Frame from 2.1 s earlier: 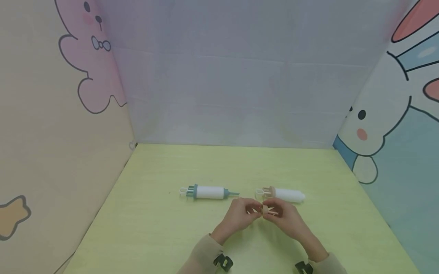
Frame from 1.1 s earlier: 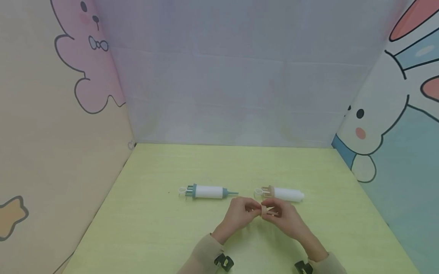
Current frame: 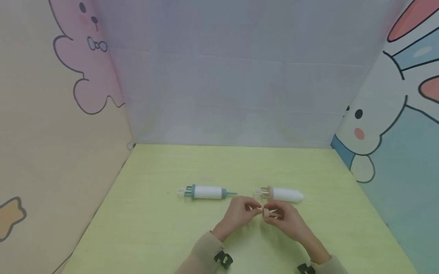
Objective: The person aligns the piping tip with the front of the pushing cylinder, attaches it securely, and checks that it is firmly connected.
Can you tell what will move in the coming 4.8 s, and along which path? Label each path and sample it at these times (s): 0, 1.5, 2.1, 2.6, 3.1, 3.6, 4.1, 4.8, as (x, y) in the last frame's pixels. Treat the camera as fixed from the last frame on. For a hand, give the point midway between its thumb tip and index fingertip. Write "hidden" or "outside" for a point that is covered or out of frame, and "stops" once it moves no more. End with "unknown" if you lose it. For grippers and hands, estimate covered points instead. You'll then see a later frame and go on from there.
beige piping tip: (268, 213) (275, 215) (276, 216) (277, 216) (279, 215) (283, 211) (286, 206) (286, 203)
white pushing cylinder with beige plunger: (283, 195) (283, 195) (285, 195) (282, 194) (275, 189) (263, 187) (256, 193) (252, 200)
left hand: (261, 209) (275, 193) (276, 193) (272, 194) (265, 190) (254, 189) (245, 195) (241, 202)
right hand: (263, 213) (270, 214) (271, 215) (272, 216) (273, 215) (277, 211) (280, 205) (279, 203)

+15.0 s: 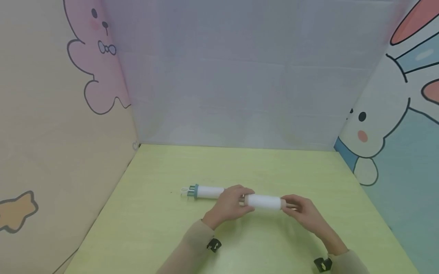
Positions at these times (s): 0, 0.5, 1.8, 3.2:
beige piping tip: (285, 204) (290, 201) (296, 197) (297, 198)
white pushing cylinder with beige plunger: (261, 202) (267, 199) (275, 195) (276, 196)
left hand: (254, 202) (259, 199) (267, 194) (268, 193)
right hand: (279, 204) (285, 201) (291, 195) (291, 196)

